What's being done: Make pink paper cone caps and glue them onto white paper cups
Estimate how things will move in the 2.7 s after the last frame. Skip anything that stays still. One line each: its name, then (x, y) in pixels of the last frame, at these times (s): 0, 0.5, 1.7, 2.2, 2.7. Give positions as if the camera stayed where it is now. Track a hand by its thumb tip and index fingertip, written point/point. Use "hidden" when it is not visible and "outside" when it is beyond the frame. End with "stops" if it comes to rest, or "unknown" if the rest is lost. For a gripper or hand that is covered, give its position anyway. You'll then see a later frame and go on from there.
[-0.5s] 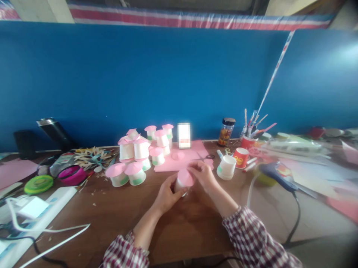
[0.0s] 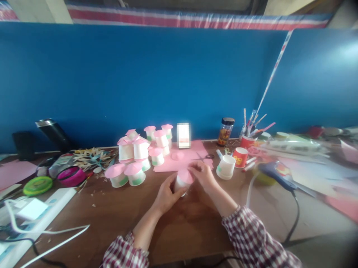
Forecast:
white paper cup: (180, 185) (177, 181) (183, 177) stops
pink paper cone cap: (185, 176) (177, 172) stops
left hand: (186, 188)/(183, 173) (181, 181)/(175, 170) (177, 181)/(172, 164) (177, 182)/(182, 167) (178, 181)/(177, 164)
right hand: (188, 168)/(189, 166) (181, 182)/(179, 167) stops

